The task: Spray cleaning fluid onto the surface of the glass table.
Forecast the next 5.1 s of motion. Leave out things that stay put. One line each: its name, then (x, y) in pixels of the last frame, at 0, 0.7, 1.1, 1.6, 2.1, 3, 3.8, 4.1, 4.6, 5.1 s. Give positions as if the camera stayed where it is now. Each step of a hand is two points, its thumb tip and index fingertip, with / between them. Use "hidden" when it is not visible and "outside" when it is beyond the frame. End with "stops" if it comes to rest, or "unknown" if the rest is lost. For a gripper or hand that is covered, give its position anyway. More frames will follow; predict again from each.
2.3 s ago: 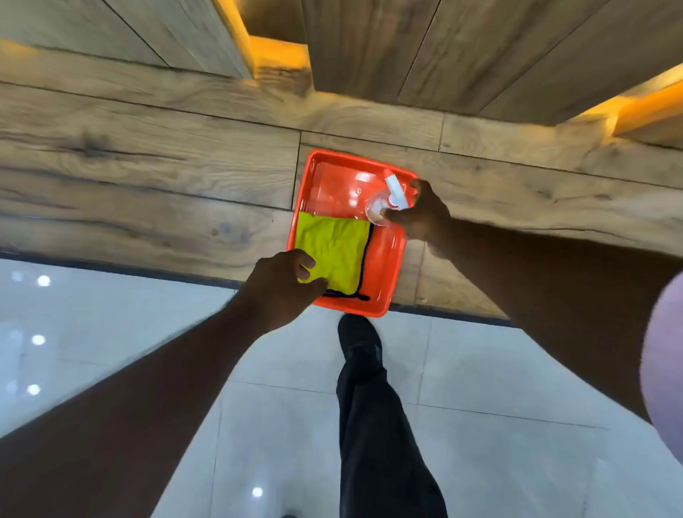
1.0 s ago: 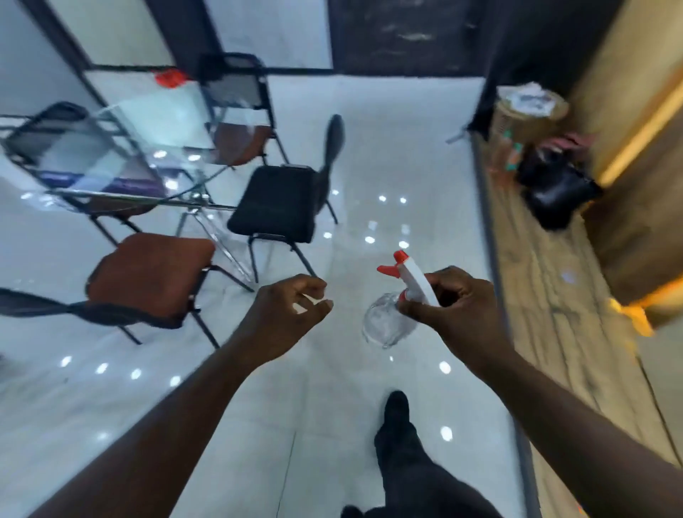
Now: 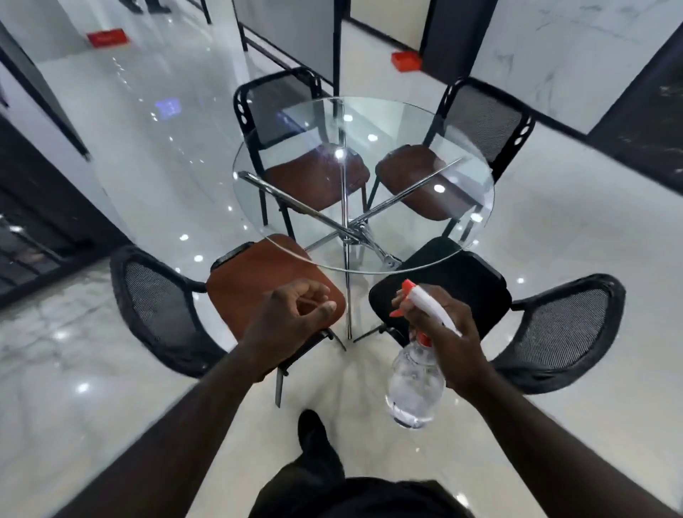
clear spray bottle with white and red trigger: (417, 368) (407, 266) (397, 248) (347, 210) (315, 170) (371, 201) (449, 271) (441, 284) (412, 286) (494, 261)
left hand: (332, 299)/(328, 291) (329, 266)/(312, 247) (324, 268)/(308, 245) (284, 226)/(264, 207) (272, 203)/(256, 180) (312, 221)/(301, 198) (334, 261)/(328, 234) (320, 267)/(316, 236) (344, 261)/(345, 230) (393, 239)/(391, 211)
right hand: (407, 295)/(401, 288) (375, 235)/(383, 244) (364, 227)/(371, 228) (315, 187)/(320, 192) (288, 144)/(289, 150) (360, 172)/(358, 176) (431, 236)/(435, 244) (412, 251)/(417, 256) (394, 257)/(401, 260) (478, 224)/(481, 237)

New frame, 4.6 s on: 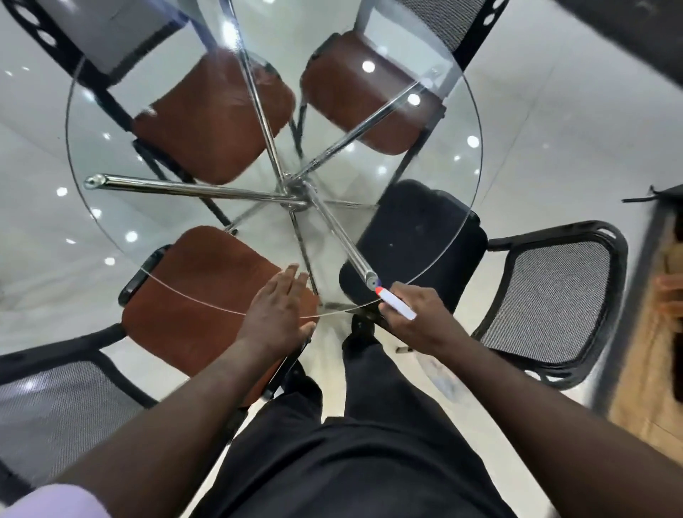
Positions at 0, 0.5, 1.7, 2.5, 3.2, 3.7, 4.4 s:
clear spray bottle with white and red trigger: (429, 358) (516, 278) (525, 232) (499, 393) outside outside outside
left hand: (319, 320)/(306, 266) (374, 257)/(360, 208) (395, 262)/(384, 216) (374, 332)/(366, 294) outside outside outside
right hand: (390, 303)/(403, 315) (485, 218)/(490, 234) (503, 173)/(501, 186) (483, 311)/(491, 321) outside outside outside

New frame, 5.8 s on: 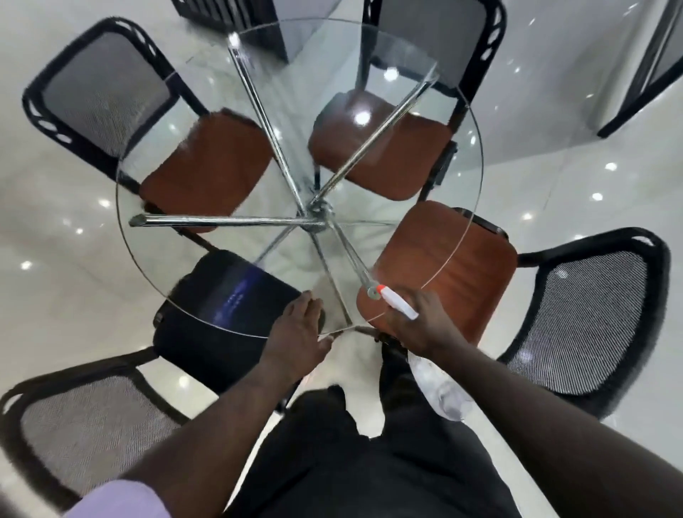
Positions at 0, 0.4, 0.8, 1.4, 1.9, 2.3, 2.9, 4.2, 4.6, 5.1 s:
clear spray bottle with white and red trigger: (433, 374) (495, 334) (486, 280) (412, 195) (499, 237) (511, 297) (369, 353) outside outside outside
left hand: (337, 334)/(320, 295) (367, 311)/(345, 265) (363, 295)/(340, 251) (320, 240)/(296, 203) (385, 274)/(374, 234) (376, 296)/(368, 263) (258, 364)/(238, 330) outside outside outside
right hand: (391, 304)/(394, 311) (451, 281)/(452, 281) (443, 226)/(444, 218) (365, 154)/(367, 151) (476, 192)/(472, 187) (476, 245)/(475, 245) (321, 309)/(327, 315) outside outside outside

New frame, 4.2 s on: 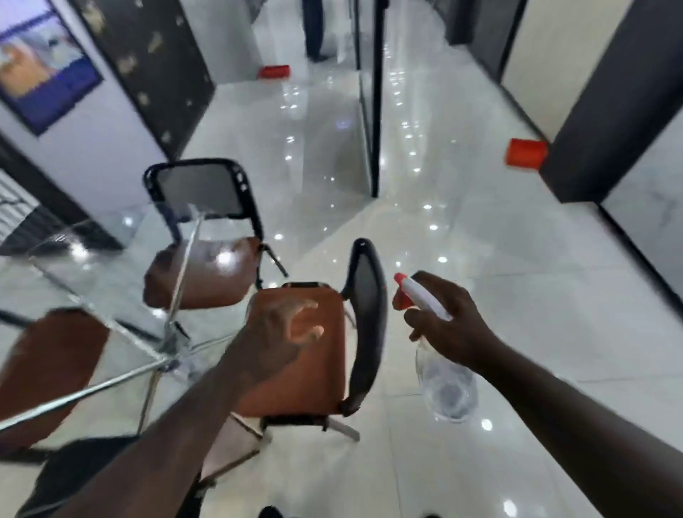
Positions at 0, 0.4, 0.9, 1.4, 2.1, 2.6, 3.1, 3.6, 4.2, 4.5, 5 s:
clear spray bottle with white and red trigger: (443, 365) (556, 258) (530, 112) (431, 93) (298, 129) (247, 167) (218, 159) (197, 163) (158, 193) (138, 198) (124, 192)
left hand: (329, 325)/(323, 301) (431, 215)/(423, 197) (436, 100)/(428, 90) (362, 93)/(351, 91) (260, 171)/(248, 177) (250, 203)/(250, 209) (230, 209)/(227, 220) (228, 217)/(204, 226) (181, 252)/(145, 276) (180, 257)/(135, 276) (165, 235)/(123, 250)
right hand: (418, 310)/(412, 301) (531, 193)/(524, 191) (512, 82)/(508, 76) (402, 82)/(398, 76) (271, 139)/(267, 137) (217, 180)/(218, 185) (202, 186)/(200, 177) (169, 180)/(172, 182) (121, 213)/(123, 215) (98, 218)/(103, 219) (73, 198)/(80, 204)

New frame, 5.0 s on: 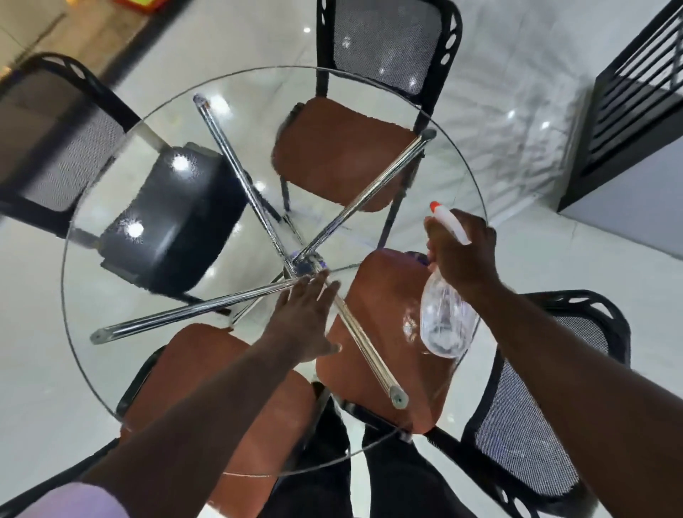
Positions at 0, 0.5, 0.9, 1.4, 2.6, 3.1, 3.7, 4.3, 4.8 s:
clear spray bottle with white and red trigger: (446, 299) (526, 373) (533, 337) (492, 229) outside outside hidden outside outside
left hand: (342, 342)/(335, 274) (401, 341)/(390, 285) (399, 318)/(384, 268) (347, 275)/(325, 223) outside outside unknown
right hand: (431, 216)/(434, 222) (490, 308)/(498, 317) (498, 281)/(506, 290) (430, 158)/(430, 166) outside outside unknown

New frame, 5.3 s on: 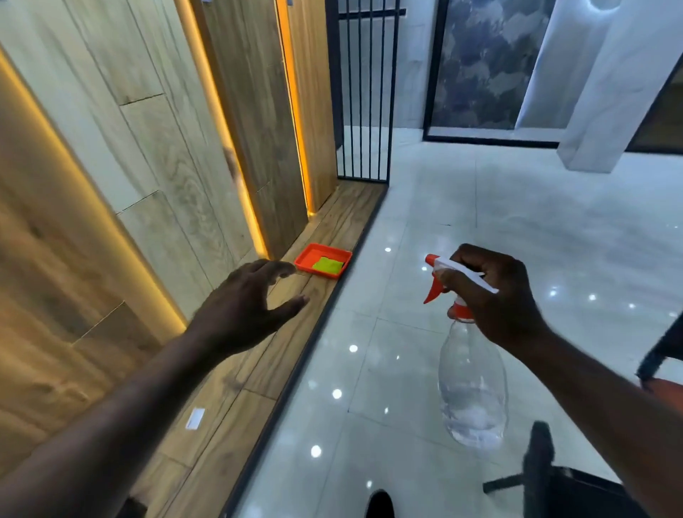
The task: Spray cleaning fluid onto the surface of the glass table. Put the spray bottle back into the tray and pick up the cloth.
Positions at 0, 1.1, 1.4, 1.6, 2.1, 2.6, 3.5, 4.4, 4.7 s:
clear spray bottle with white and red trigger: (470, 365) (371, 161) (363, 175) (350, 178) (329, 203) (314, 238) stops
yellow cloth with black trim: (328, 265) (328, 265) (328, 265) (328, 265) (328, 265) (328, 265) (329, 266) (310, 186) (325, 167)
left hand: (307, 300)/(296, 269) (335, 160)/(330, 159) (334, 174)/(326, 175) (327, 177)/(319, 180) (323, 206)/(316, 212) (322, 238)/(319, 243) (321, 257)/(322, 256) (310, 184)/(304, 185) (336, 161)/(329, 160)
right hand: (438, 269)/(447, 288) (370, 152)/(366, 145) (362, 172)/(360, 167) (351, 174)/(348, 171) (329, 197)/(327, 197) (314, 233)/(312, 234) (322, 263)/(318, 264) (326, 180)/(316, 184) (323, 170)/(322, 171)

